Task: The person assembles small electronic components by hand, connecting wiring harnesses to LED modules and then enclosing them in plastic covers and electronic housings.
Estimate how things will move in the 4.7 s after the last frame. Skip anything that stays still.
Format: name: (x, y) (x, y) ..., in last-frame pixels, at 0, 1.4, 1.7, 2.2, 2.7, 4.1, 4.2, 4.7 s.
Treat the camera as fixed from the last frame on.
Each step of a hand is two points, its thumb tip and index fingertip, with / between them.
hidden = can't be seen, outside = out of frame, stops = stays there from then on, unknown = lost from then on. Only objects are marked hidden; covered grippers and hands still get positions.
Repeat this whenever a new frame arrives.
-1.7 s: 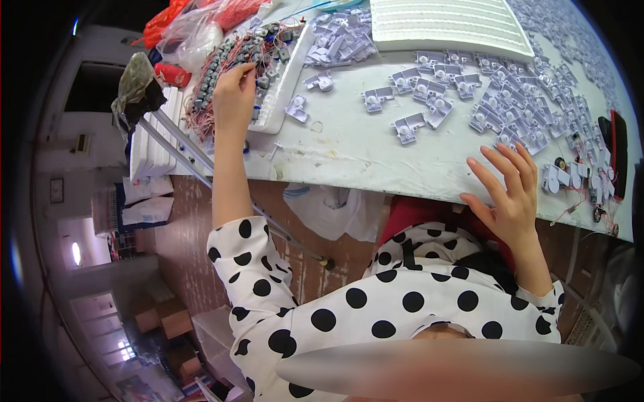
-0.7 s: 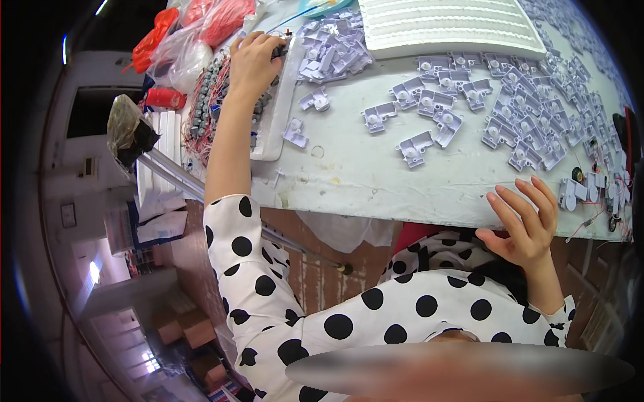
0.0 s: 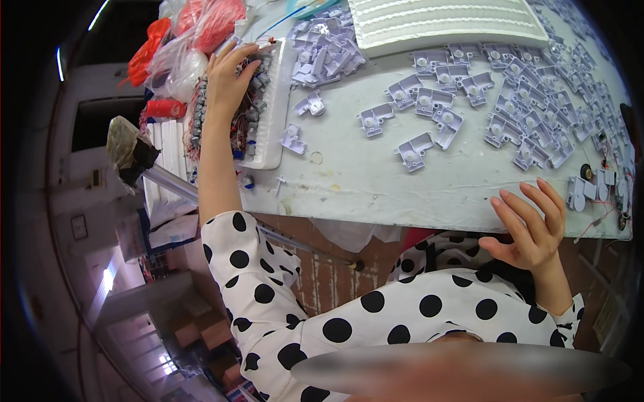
left hand: (253, 59)/(254, 45) (240, 160)/(235, 152) (233, 153)/(229, 146) (232, 158)/(233, 148) (221, 161)/(219, 151) (256, 178)/(249, 173) (243, 168)/(238, 162) (238, 153)/(241, 151)

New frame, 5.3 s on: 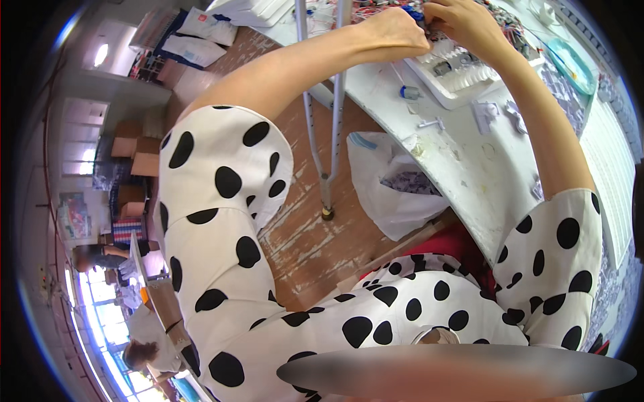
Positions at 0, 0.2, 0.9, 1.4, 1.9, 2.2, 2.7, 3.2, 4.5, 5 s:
red and white wiring harness with round black speaker: (429, 32) (425, 34) (412, 47) (414, 41) (409, 34) (412, 36) (428, 41) (422, 39) (449, 22) (451, 24)
left hand: (410, 45)/(410, 41) (399, 43)/(401, 40) (422, 60)/(408, 46) (408, 45)/(398, 41) (403, 38)/(393, 38) (406, 43)/(404, 41) (408, 38)/(418, 37) (403, 35)/(411, 34) outside (432, 36)/(429, 16)
right hand: (441, 31)/(433, 18) (430, 26)/(421, 14) (423, 38)/(413, 28) (413, 16)/(398, 4) (423, 19)/(401, 3) (421, 11)/outside (423, 12)/outside (424, 13)/(406, 1) (442, 12)/(437, 8) (462, 10)/(450, 10)

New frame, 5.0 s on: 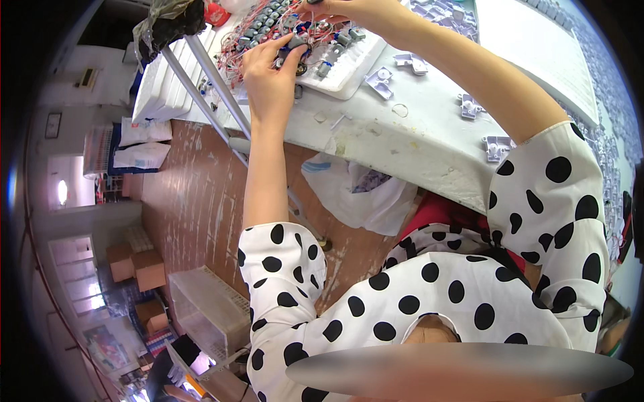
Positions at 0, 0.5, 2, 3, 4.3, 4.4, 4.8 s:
red and white wiring harness with round black speaker: (308, 30) (320, 55) (309, 88) (301, 71) (300, 82) (299, 82) (295, 70)
left hand: (301, 51)/(289, 36) (281, 34)/(276, 32) (299, 82)/(302, 72) (295, 63)/(295, 53) (290, 63)/(299, 57) (289, 64)/(298, 58) (281, 60)/(288, 56)
right hand: (307, 13)/(299, 19) (348, 74)/(331, 69) (318, 63)/(314, 63) (290, 36)/(284, 34) (294, 31)/(282, 31) (296, 31)/(282, 31) (301, 40)/(282, 39)

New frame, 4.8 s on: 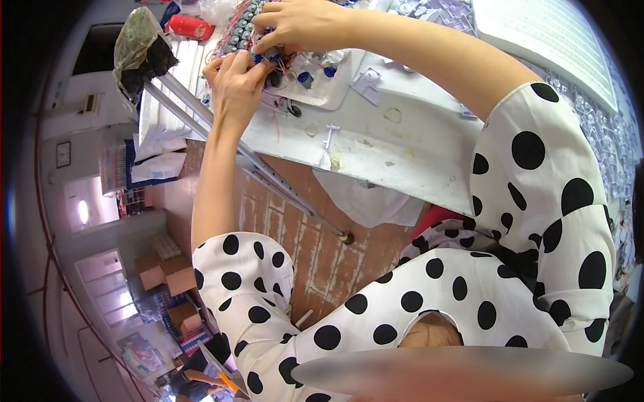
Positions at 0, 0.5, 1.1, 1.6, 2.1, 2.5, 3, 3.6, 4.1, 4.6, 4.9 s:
red and white wiring harness with round black speaker: (281, 80) (285, 84) (281, 83) (302, 82) (283, 87) (278, 93) (255, 85) (262, 82) (261, 71) (259, 53) (260, 60)
left hand: (265, 72)/(271, 68) (278, 73)/(271, 67) (270, 76)/(267, 66) (300, 95)/(297, 85) (274, 92)/(272, 83) (290, 111)/(277, 106) (235, 79)/(245, 71) (234, 79)/(247, 72) (230, 72)/(240, 66) (230, 50)/(233, 45) (229, 53)/(230, 46)
right hand: (280, 50)/(260, 52) (283, 52)/(269, 52) (304, 55)/(292, 56) (317, 67)/(300, 65) (290, 61)/(287, 50) (261, 62)/(268, 52) (282, 58)/(283, 47) (304, 60)/(290, 54) (295, 51)/(286, 44) (295, 48)/(292, 42) (296, 62)/(298, 52)

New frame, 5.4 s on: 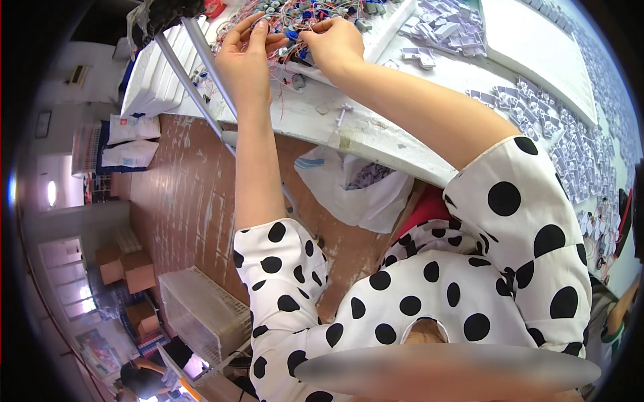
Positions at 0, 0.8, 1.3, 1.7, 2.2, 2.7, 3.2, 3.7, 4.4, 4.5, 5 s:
red and white wiring harness with round black speaker: (282, 34) (306, 33) (308, 25) (306, 29) (314, 22) (335, 29) (332, 24) (335, 11) (330, 29) (324, 27) (319, 25)
left hand: (263, 24)/(262, 15) (282, 38)/(277, 34) (269, 29)/(268, 24) (263, 22)/(260, 15) (288, 11)/(279, 1) (327, 36)/(326, 27) (325, 30)/(325, 20) (305, 28)/(307, 15) (323, 31)/(311, 33) (313, 35)/(306, 35) (298, 41)/(298, 33)
right hand: (298, 34)/(315, 33) (346, 23)/(343, 24) (343, 15)/(340, 15) (351, 21)/(352, 23) (344, 30)/(345, 29) (345, 26)/(345, 26) (345, 22)/(333, 20) (358, 13)/(360, 5) (346, 27)/(354, 22) (338, 22)/(346, 18) (336, 14)/(343, 12)

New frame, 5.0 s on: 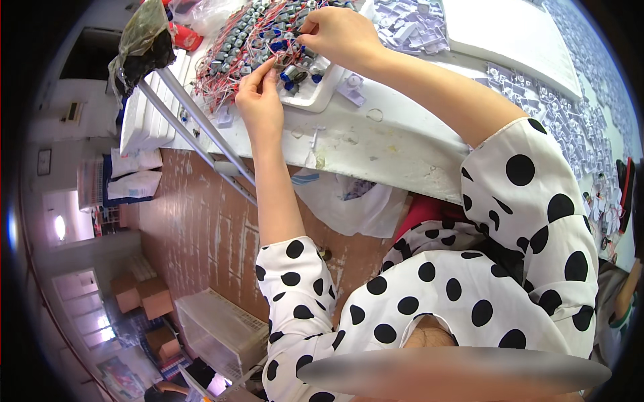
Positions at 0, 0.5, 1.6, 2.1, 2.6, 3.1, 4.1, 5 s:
red and white wiring harness with round black speaker: (289, 51) (287, 67) (281, 63) (290, 59) (299, 50) (297, 38) (298, 50) (278, 57)
left hand: (272, 69)/(271, 61) (267, 73)/(267, 68) (267, 71)/(263, 64) (273, 70)/(273, 63) (280, 60)/(275, 54) (266, 69)/(259, 61) (296, 69)/(293, 61) (262, 53)/(259, 52)
right hand: (302, 39)/(309, 34) (301, 64)/(304, 56) (295, 59)/(299, 53) (303, 56)/(310, 49) (318, 39)/(327, 33) (325, 19)/(333, 14) (287, 37)/(289, 39) (287, 58)/(289, 49)

